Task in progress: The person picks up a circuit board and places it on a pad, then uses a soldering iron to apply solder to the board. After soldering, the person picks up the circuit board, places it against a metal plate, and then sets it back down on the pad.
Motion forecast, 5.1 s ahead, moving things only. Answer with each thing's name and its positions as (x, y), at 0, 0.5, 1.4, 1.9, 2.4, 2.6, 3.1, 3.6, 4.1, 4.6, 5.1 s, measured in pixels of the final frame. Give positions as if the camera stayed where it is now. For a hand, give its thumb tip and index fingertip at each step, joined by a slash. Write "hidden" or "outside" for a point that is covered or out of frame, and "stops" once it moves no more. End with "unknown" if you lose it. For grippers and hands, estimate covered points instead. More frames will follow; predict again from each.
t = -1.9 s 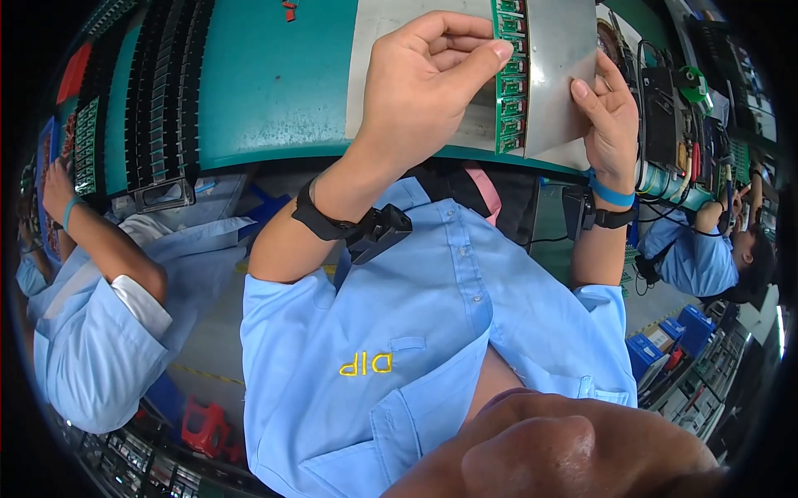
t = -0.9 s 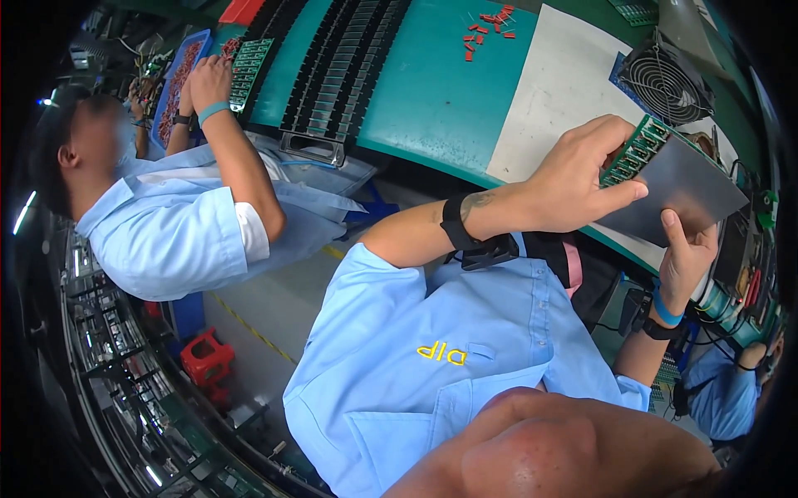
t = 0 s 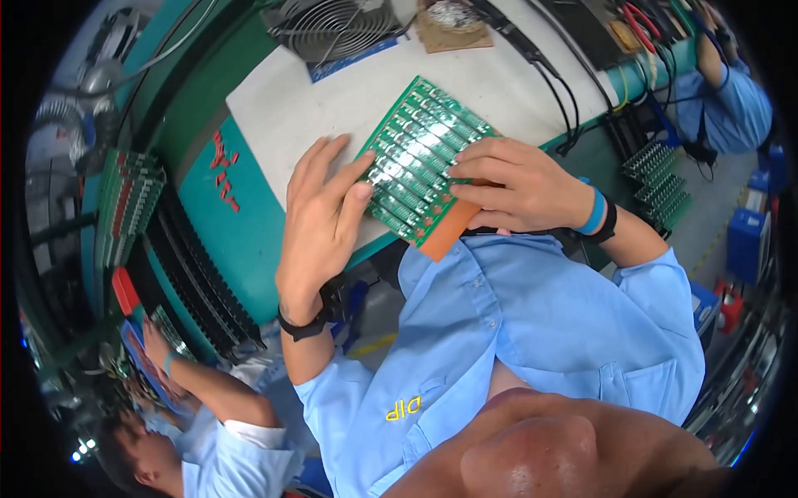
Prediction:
green circuit board panel: (426, 159) (374, 131) (380, 129) stops
metal plate with orange pad face: (439, 181) (379, 151) (389, 148) stops
black soldering iron: (514, 37) (514, 37) (550, 71) (529, 114) (528, 114) (528, 114) (532, 112) (528, 113) (545, 80) (516, 120) (514, 119)
left hand: (373, 184)/(371, 158) (355, 146)/(329, 106) (426, 112)/(411, 72) (425, 115)/(412, 73) unknown
right hand: (477, 225)/(462, 189) (397, 209)/(390, 174) (560, 96)/(558, 59) (527, 141)/(523, 101) (525, 140)/(521, 101) (526, 141)/(520, 101) (527, 138)/(525, 99) (526, 137)/(521, 97) (534, 114)/(540, 68) (516, 146)/(510, 107) (514, 146)/(507, 106)

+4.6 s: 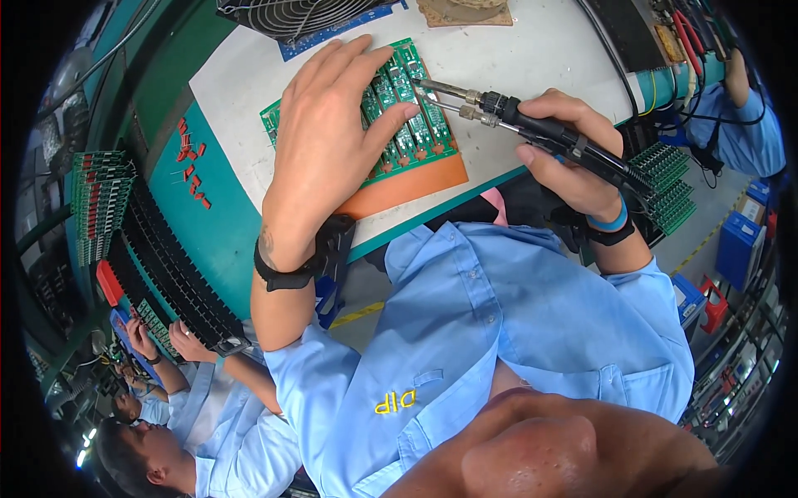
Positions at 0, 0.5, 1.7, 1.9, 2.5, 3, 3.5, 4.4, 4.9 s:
black soldering iron: (526, 122) (523, 119) (509, 124) (508, 124) (540, 126) (514, 138) (494, 127) stops
left hand: (404, 107)/(386, 52) (404, 109)/(387, 56) (387, 112)/(373, 60) (390, 114)/(375, 61) (390, 110)/(373, 57) (372, 117)/(356, 61) (369, 119)/(357, 71) unknown
right hand: (522, 153)/(521, 108) (519, 151)/(517, 105) (503, 153)/(499, 108) (502, 153)/(497, 108) (530, 163)/(534, 115) (508, 166)/(506, 121) (491, 155)/(482, 110) stops

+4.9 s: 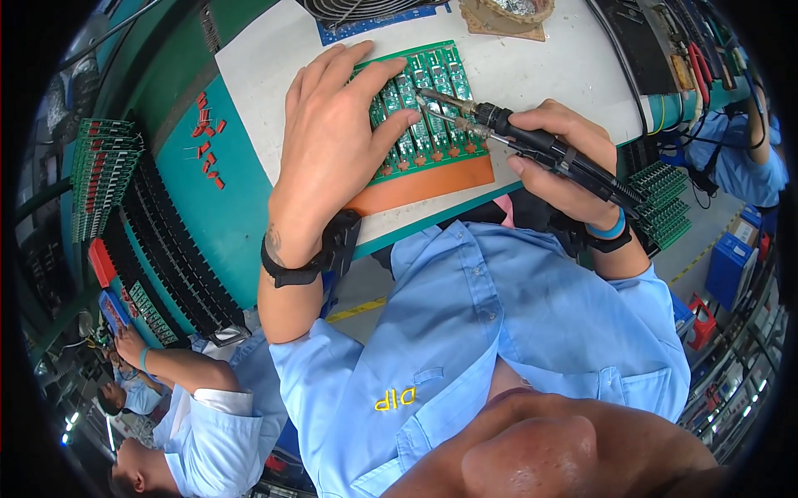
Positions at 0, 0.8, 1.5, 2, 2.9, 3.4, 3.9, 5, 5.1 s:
black soldering iron: (522, 134) (589, 88) (507, 132) (506, 134) (492, 135) stops
right hand: (517, 162)/(516, 120) (562, 124)/(587, 76) (504, 159)/(500, 117) (505, 162)/(499, 118) (490, 164)/(485, 118) stops

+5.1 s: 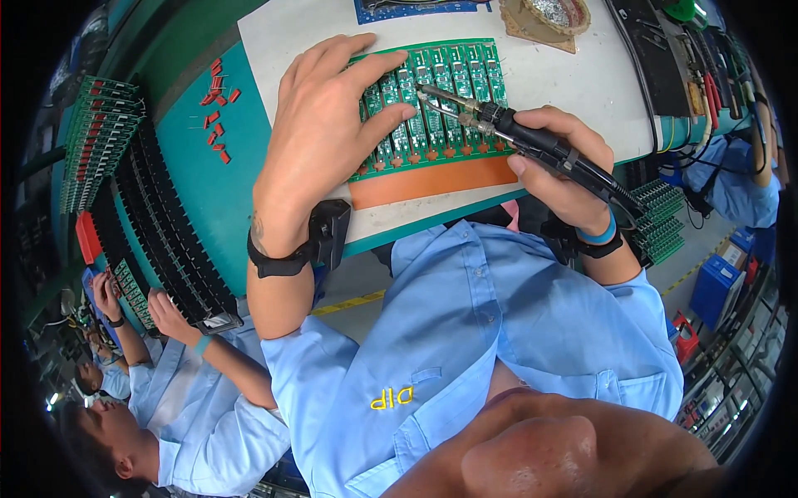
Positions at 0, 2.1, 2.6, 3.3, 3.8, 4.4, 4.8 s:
black soldering iron: (524, 134) (515, 132) (503, 133) (493, 132) (502, 129) (574, 111) (545, 116)
right hand: (513, 162)/(516, 117) (504, 161)/(507, 110) (495, 163)/(495, 115) (488, 162)/(484, 114) (498, 160)/(497, 111) (525, 179)/(570, 102) (510, 170)/(545, 107)

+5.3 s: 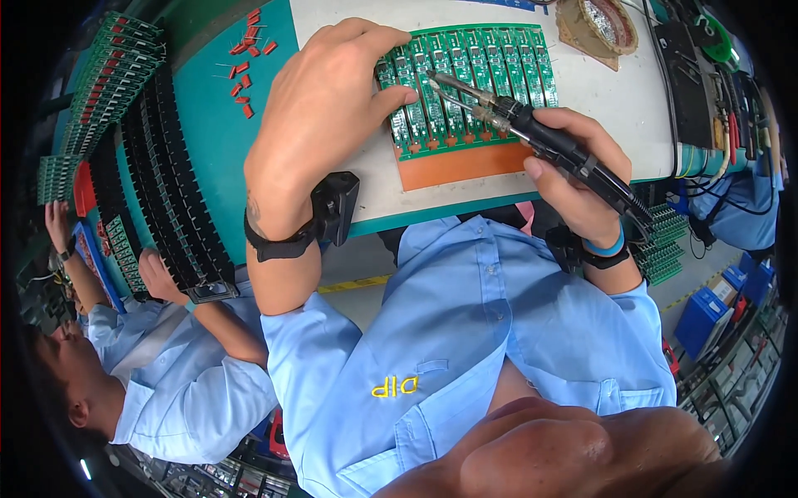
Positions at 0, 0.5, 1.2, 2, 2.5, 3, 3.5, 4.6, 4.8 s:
metal plate with orange pad face: (473, 112) (473, 112) (473, 112) (473, 112) (473, 112) (473, 112) (473, 112) (459, 99) (474, 104)
black soldering iron: (534, 129) (522, 125) (598, 133) (514, 130) (503, 130) (509, 129) (643, 107) (634, 139) (620, 173)
left hand: (397, 87)/(400, 36) (395, 90)/(398, 41) (397, 93)/(398, 42) (385, 100)/(376, 35) unknown
right hand: (526, 166)/(535, 110) (515, 154)/(518, 103) (584, 159)/(609, 113) (507, 163)/(505, 116) (498, 155)/(496, 115) (500, 158)/(498, 117) (609, 115)/(638, 89) (609, 157)/(636, 122) (603, 196)/(623, 164)

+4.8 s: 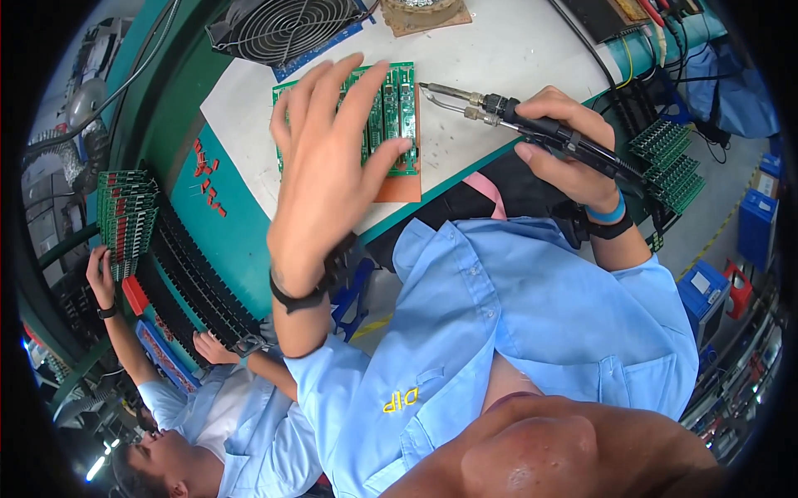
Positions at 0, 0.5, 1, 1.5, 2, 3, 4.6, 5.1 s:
metal plate with orange pad face: (350, 141) (350, 141) (350, 141) (350, 141) (345, 139) (337, 131) stops
black soldering iron: (526, 121) (520, 117) (519, 118) (505, 44) (516, 42) (510, 176) stops
left hand: (397, 141)/(390, 76) (390, 118)/(402, 73) unknown
right hand: (523, 153)/(520, 110) (516, 144)/(511, 107) (516, 147)/(508, 109) (495, 77)/(501, 24) (504, 73)/(510, 26) (516, 208)/(502, 171) (513, 202)/(496, 175) (514, 211)/(500, 173)

